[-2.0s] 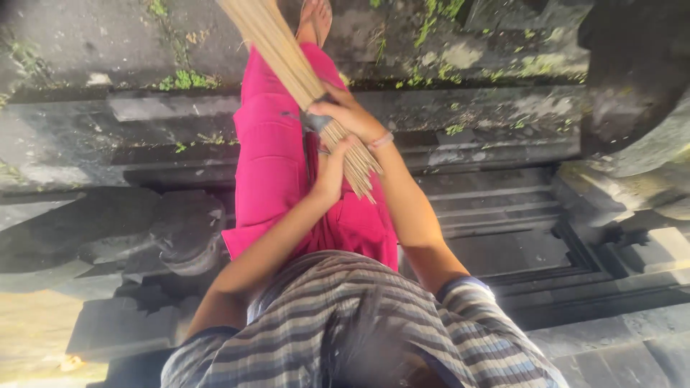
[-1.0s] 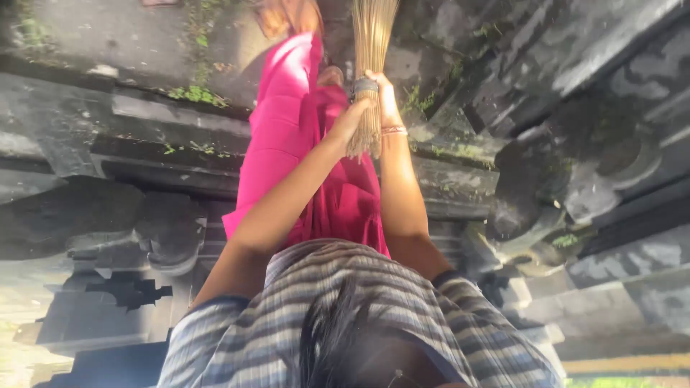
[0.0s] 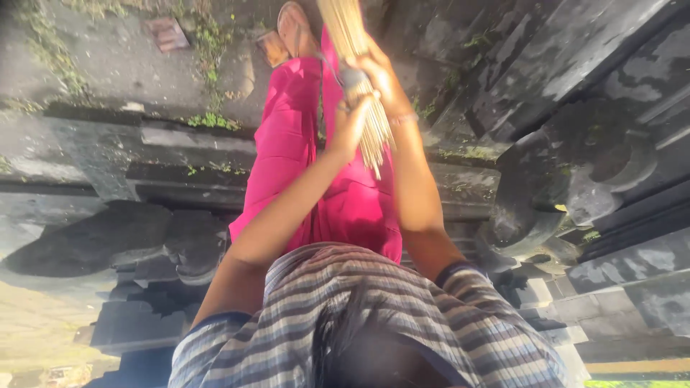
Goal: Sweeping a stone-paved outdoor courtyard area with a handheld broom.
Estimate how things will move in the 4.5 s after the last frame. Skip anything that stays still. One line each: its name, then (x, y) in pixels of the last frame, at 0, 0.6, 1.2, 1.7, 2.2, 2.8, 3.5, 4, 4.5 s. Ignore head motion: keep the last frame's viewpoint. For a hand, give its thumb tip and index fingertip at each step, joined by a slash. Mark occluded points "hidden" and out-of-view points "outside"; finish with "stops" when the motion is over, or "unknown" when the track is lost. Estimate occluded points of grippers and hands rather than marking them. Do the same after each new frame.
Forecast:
straw hand broom: (347, 34) outside outside outside outside outside outside outside hidden
left hand: (371, 92)/(371, 90) (425, 10)/(419, 9) outside outside outside outside outside outside unknown
right hand: (354, 54)/(350, 29) outside outside outside outside outside outside outside unknown

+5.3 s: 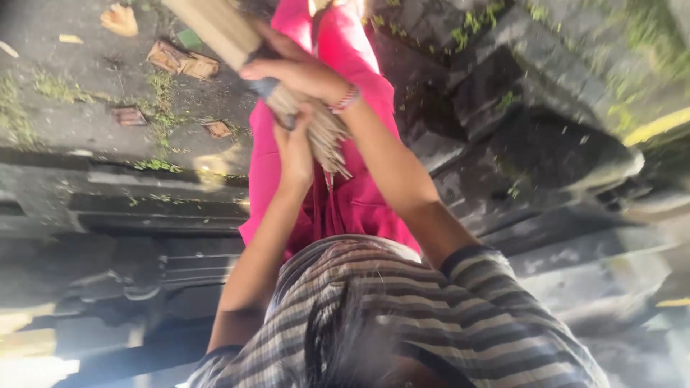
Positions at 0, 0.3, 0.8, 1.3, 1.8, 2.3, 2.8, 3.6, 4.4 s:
straw hand broom: (230, 38) (441, 68) (403, 78) (422, 58) (235, 3) outside (232, 55) outside hidden
left hand: (311, 105)/(306, 92) (432, 130)/(430, 127) (408, 136)/(407, 129) (408, 123)/(407, 118) (262, 53)/(278, 45) (316, 14)/(330, 10) (337, 50)/(353, 14) (7, 150)/outside unknown
right hand: (257, 69)/(249, 35) (430, 92)/(421, 87) (391, 98)/(395, 83) (407, 89)/(408, 76) outside outside (275, 56)/outside (154, 161)/(86, 50) unknown

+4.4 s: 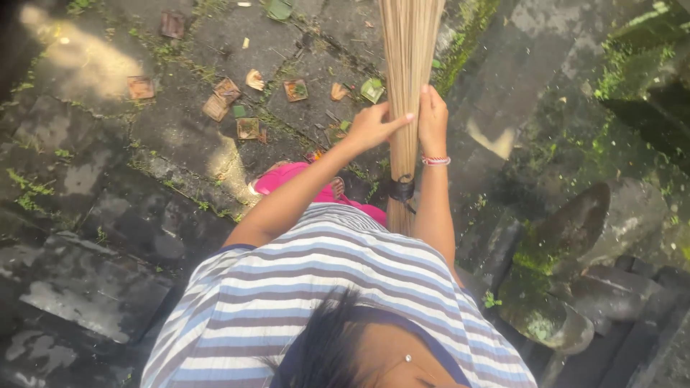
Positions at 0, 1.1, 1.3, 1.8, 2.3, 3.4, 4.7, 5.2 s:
straw hand broom: (408, 81) (401, 88) (395, 92) (379, 84) (374, 133) (271, 221) (379, 140) (279, 176)
left hand: (410, 115)/(401, 110) (394, 117)/(391, 114) (384, 121)/(382, 120) (371, 118)/(372, 122) (367, 174)/(366, 186) (305, 243)/(316, 239) (401, 160)/(409, 171) (323, 188)/(332, 187)
right hand: (425, 85)/(414, 90) (422, 95)/(410, 101) (420, 99)/(413, 114) (402, 153)/(379, 155) (379, 174)/(372, 180) (290, 244)/(287, 247) (382, 147)/(382, 151) (300, 185)/(302, 183)

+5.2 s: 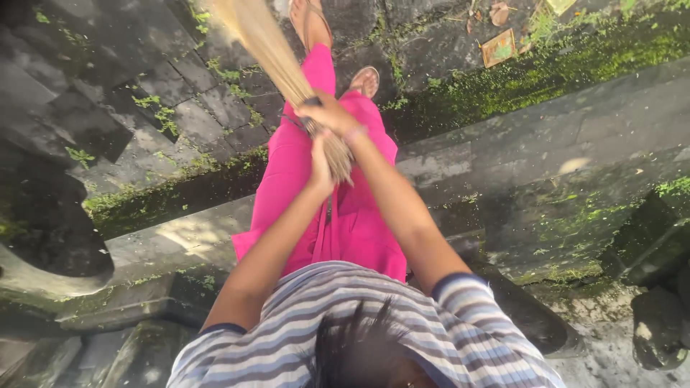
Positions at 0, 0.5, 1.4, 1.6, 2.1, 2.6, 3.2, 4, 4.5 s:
straw hand broom: (280, 63) outside outside outside outside outside outside outside outside
left hand: (332, 131)/(345, 135) (424, 88)/(421, 105) (472, 10)/(471, 32) (372, 7)/(386, 15) outside outside outside outside outside
right hand: (304, 108)/(309, 95) (426, 41)/(429, 39) outside outside outside outside outside outside outside

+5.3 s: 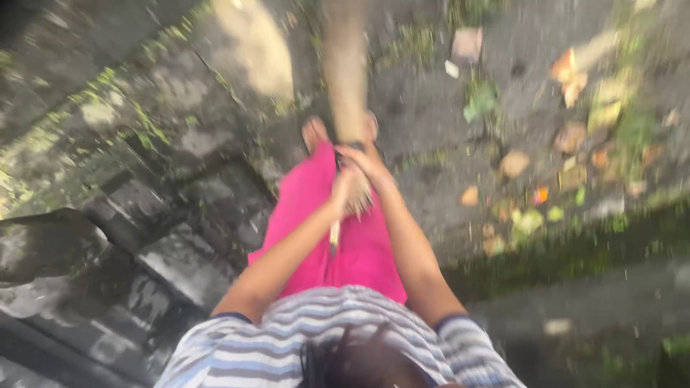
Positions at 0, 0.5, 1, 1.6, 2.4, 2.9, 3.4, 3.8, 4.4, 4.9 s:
straw hand broom: (348, 99) (454, 120) (335, 17) (491, 21) (648, 52) outside outside outside outside outside
left hand: (359, 169)/(371, 182) (426, 173)/(423, 183) (341, 93)/(350, 107) (430, 79)/(424, 106) (575, 73)/(543, 112) (517, 21)/(512, 48) outside/(555, 10) outside outside (648, 41)/(608, 60)
right hand: (343, 150)/(347, 140) (427, 149)/(437, 145) (328, 67)/(342, 58) (440, 55)/(447, 55) (588, 55)/(591, 61) outside outside outside outside outside

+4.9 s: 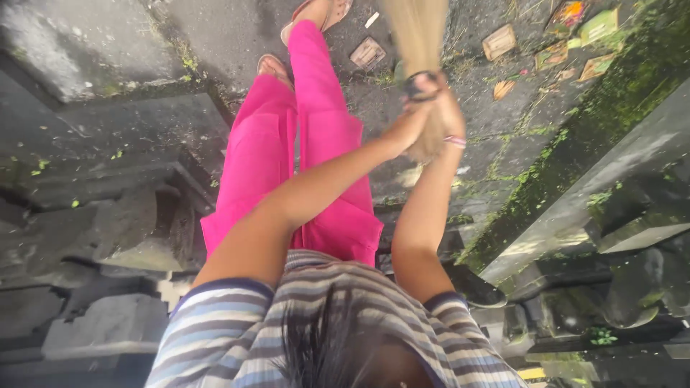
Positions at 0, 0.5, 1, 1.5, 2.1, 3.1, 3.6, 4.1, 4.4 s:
straw hand broom: (418, 45) (314, 20) outside outside outside outside (270, 117) outside outside
left hand: (422, 103)/(424, 108) (331, 95)/(354, 98) (397, 56)/(400, 76) outside outside outside (222, 121)/(193, 96) outside outside
right hand: (412, 77)/(416, 66) (325, 75)/(333, 49) (410, 11)/outside outside outside outside (241, 111)/(226, 94) outside outside

